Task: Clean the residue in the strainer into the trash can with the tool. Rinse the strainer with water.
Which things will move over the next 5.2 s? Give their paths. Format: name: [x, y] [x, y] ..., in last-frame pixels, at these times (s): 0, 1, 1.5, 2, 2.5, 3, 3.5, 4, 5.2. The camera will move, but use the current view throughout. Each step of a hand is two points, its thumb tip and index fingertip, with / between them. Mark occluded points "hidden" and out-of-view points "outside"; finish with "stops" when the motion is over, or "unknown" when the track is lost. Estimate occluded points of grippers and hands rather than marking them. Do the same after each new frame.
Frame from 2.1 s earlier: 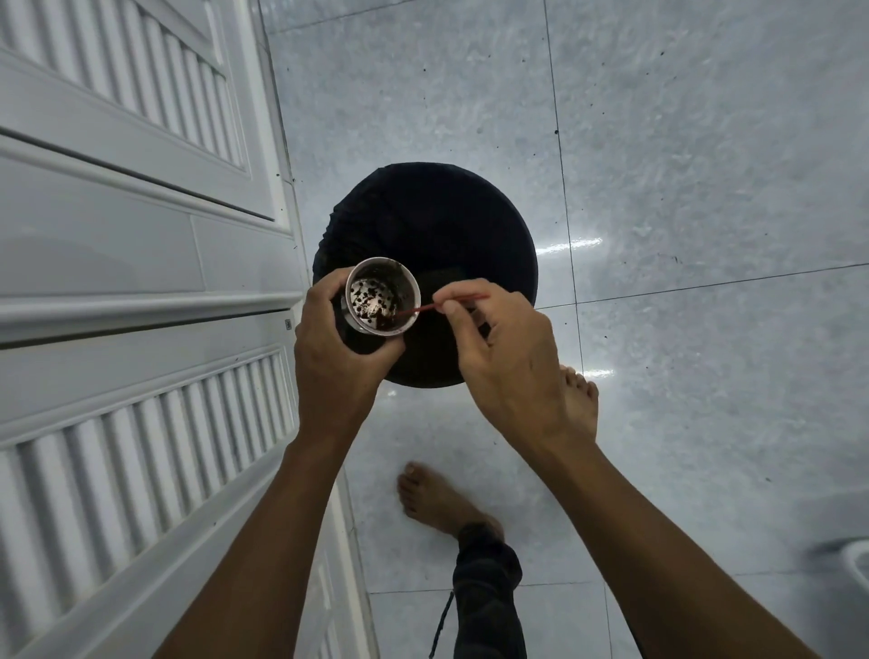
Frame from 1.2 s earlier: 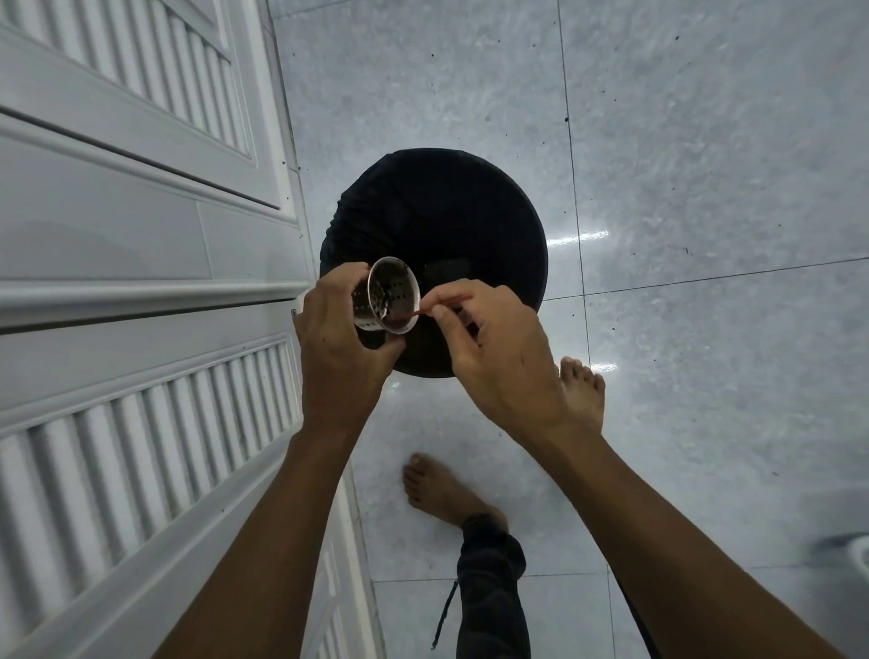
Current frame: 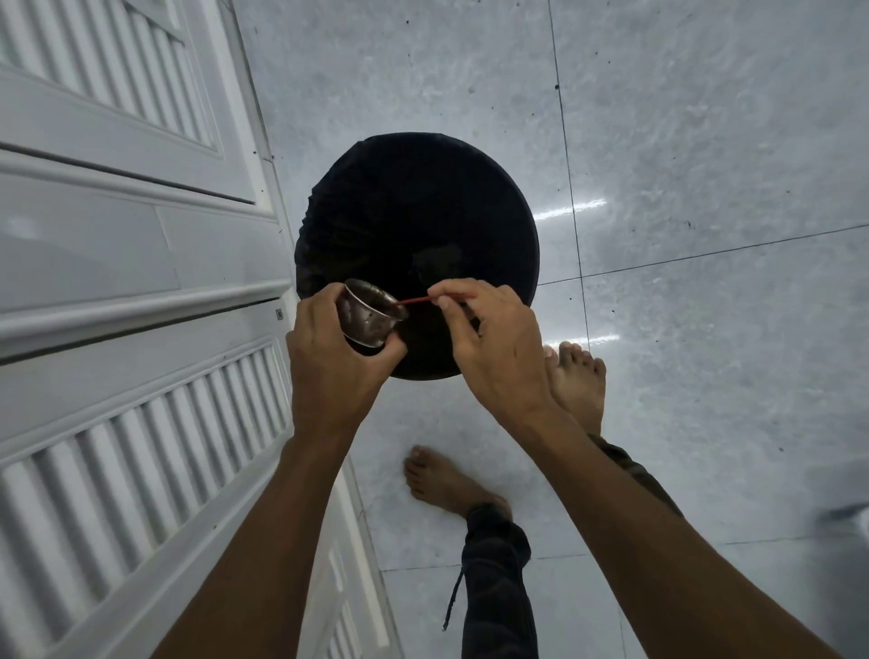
perforated steel sink strainer cup: [369, 314] [378, 311] [365, 309] hidden hidden outside outside outside outside
thin red stick tool: [425, 299] [421, 301] [468, 268] hidden hidden hidden hidden hidden hidden
right hand: [447, 299]/[440, 285] [441, 295]/[431, 286] [493, 267]/[485, 256] unknown

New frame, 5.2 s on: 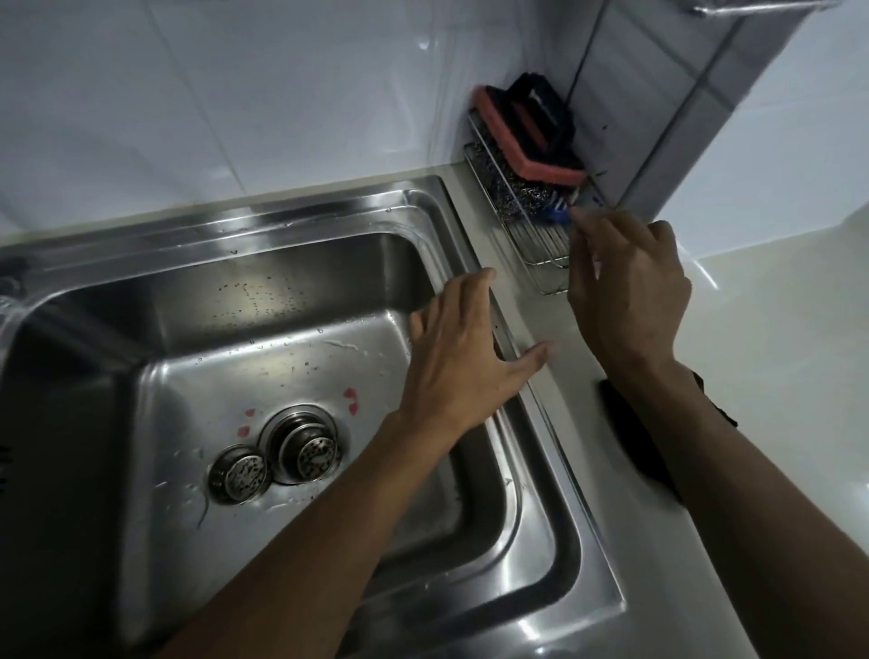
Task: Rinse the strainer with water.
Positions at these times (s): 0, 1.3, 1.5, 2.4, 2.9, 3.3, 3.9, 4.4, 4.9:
perforated steel sink strainer cup: [312, 454] [312, 454] [312, 454] [302, 452] [296, 451] [271, 387] [266, 396] [272, 371] [270, 402]
left hand: [552, 341]/[489, 264] outside outside outside [95, 465]/[93, 406] [95, 458]/[89, 406] stops
right hand: [581, 231]/[578, 216] outside outside outside [292, 486]/[302, 412] [254, 422]/[286, 369] [250, 393]/[289, 388] [279, 350]/[265, 379] [252, 429]/[292, 376]

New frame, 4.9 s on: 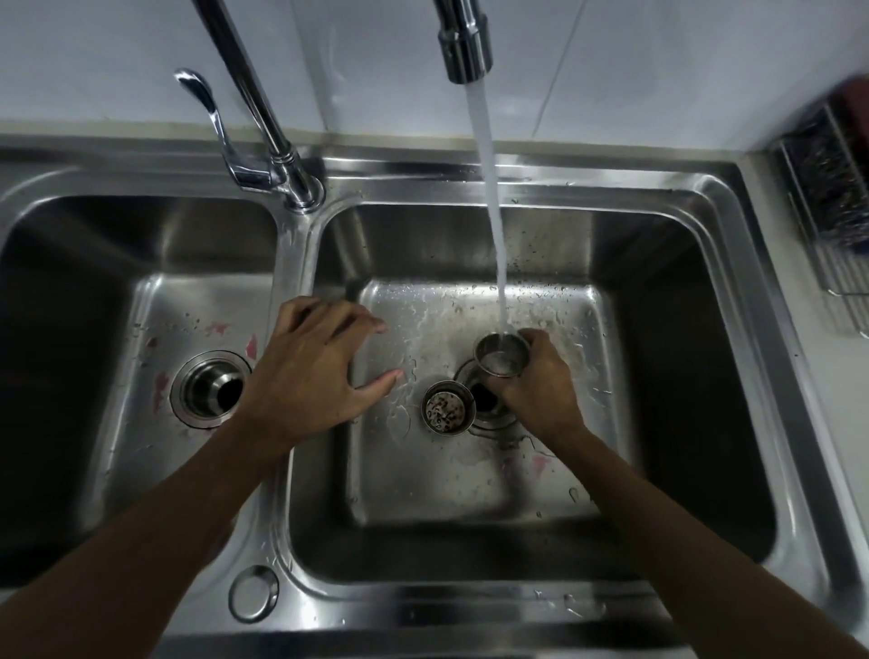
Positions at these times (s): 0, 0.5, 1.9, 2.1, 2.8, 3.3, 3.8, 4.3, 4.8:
perforated steel sink strainer cup: [502, 355] [515, 337] [553, 372] hidden hidden hidden [551, 380] stops
perforated steel sink strainer cup: [447, 408] [447, 408] [447, 408] [447, 408] [502, 335] [496, 341] [506, 328] [491, 348] [502, 336]
right hand: [480, 374]/[518, 333] [490, 360]/[530, 315] [532, 401]/[571, 351] [493, 416]/[518, 354] [484, 362]/[516, 313] [480, 369]/[505, 325] [503, 317]/[496, 321] [508, 338]/[471, 345] [516, 325]/[487, 332]

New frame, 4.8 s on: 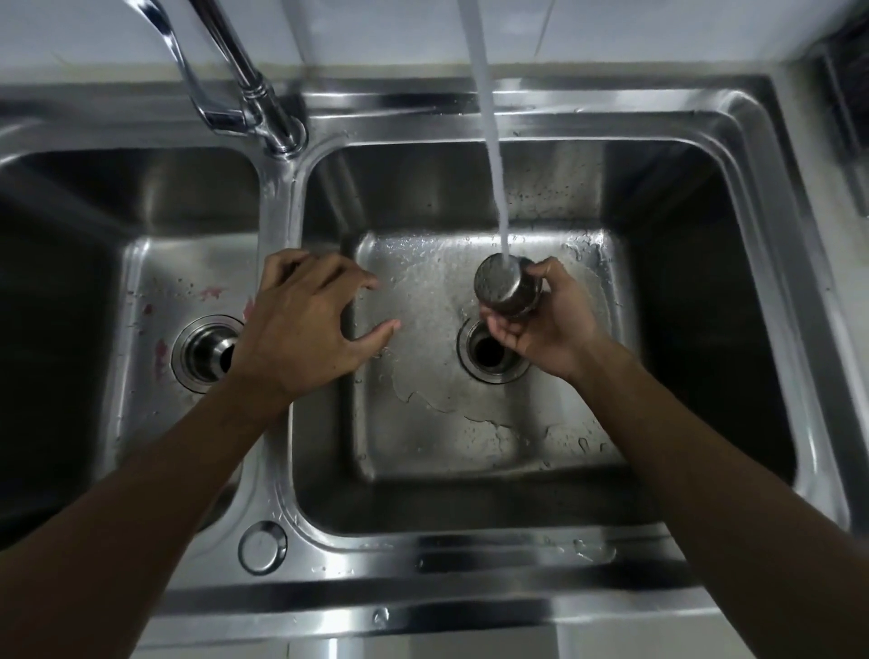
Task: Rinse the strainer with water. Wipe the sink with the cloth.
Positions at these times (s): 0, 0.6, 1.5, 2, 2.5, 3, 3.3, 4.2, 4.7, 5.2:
perforated steel sink strainer cup: [559, 328] [559, 328] [559, 328] [559, 328] [559, 328] [559, 328] [559, 328] [559, 328] [559, 338] [535, 418]
perforated steel sink strainer cup: [506, 285] [509, 299] [513, 361] [455, 393] [440, 399] [443, 396] [443, 396] [443, 396] [469, 399] [478, 438]
chrome faucet lever: [175, 54] [175, 54] [175, 54] [175, 54] [175, 54] [163, 48] [201, 45] [177, 68] stops
left hand: [393, 321]/[368, 283] [390, 320]/[368, 282] [391, 320]/[369, 283] [394, 319]/[370, 284] [393, 329]/[372, 281] [184, 78]/outside [196, 28]/outside [253, 140]/[159, 56] [471, 433]/[480, 336] [484, 453]/[474, 400]
right hand: [521, 273]/[491, 283] [493, 330]/[518, 267] [513, 381]/[512, 317] [462, 431]/[452, 355] [432, 439]/[440, 356] [293, 128]/[275, 112] [266, 151]/[259, 122] [347, 192]/[332, 175] [543, 366]/[542, 296] [538, 432]/[519, 379]

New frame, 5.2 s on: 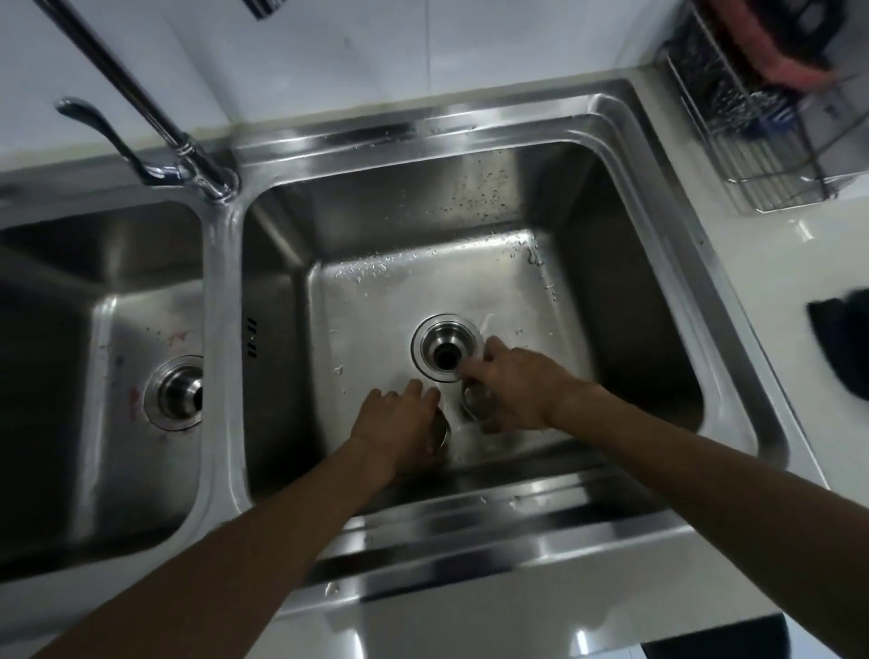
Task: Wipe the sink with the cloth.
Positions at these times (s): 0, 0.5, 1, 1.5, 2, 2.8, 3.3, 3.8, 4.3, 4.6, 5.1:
perforated steel sink strainer cup: [477, 399] [460, 426] [450, 408] stops
perforated steel sink strainer cup: [434, 431] [427, 438] [419, 437] [412, 435] stops
black cloth: [843, 340] [843, 340] [843, 340] [804, 340] [628, 271] [323, 329] [439, 251] [560, 310] [530, 461] [417, 481] [323, 455]
left hand: [442, 444]/[429, 397] [448, 461]/[425, 402] [663, 361]/[627, 291] outside/[839, 297] [607, 320]/[559, 274] [293, 293]/[272, 257] [292, 294]/[274, 262] [295, 290]/[273, 258] [295, 290]/[270, 259] stops
right hand: [484, 413]/[462, 369] [465, 433]/[450, 388] [680, 340]/[688, 288] outside [674, 307]/[666, 262] [317, 345]/[319, 311] [453, 267]/[428, 246] [557, 343]/[547, 303] [501, 456]/[506, 451] [409, 473]/[413, 473] [313, 429]/[307, 447]

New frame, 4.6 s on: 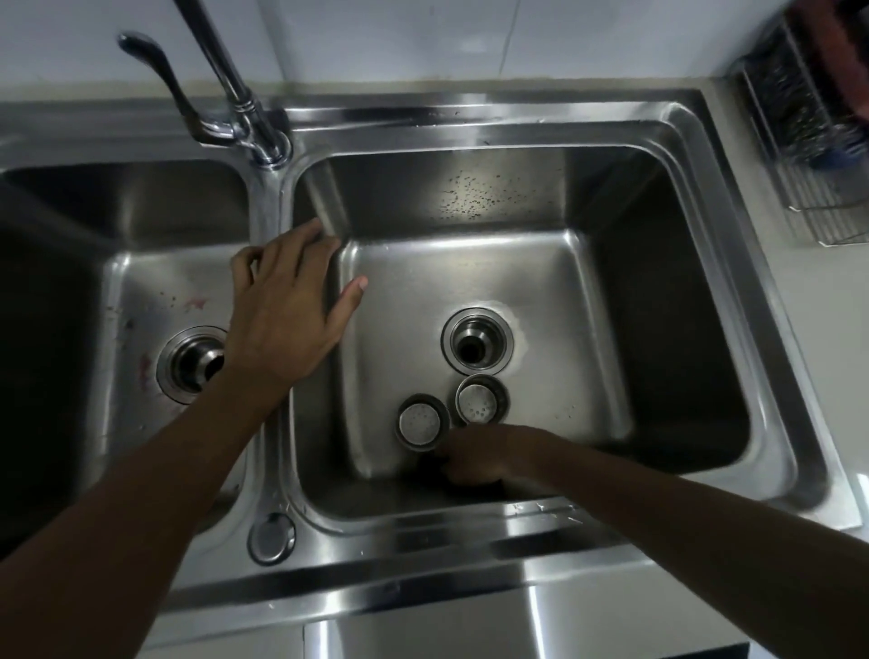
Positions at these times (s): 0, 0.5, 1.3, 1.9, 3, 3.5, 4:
black cloth: [434, 472] [340, 435] [369, 144] [619, 164] [322, 245] [330, 352] [327, 261]
left hand: [353, 275]/[326, 238] [352, 271]/[320, 236] [338, 263]/[300, 223] [348, 268]/[300, 227] [314, 263]/[299, 224] [324, 275]/[304, 229] [318, 269]/[302, 228]
right hand: [444, 469]/[443, 467] [346, 417]/[338, 434] [398, 177]/[366, 122] [627, 182]/[627, 131] [316, 246]/[300, 244] [321, 330]/[310, 319] [321, 281]/[336, 244]

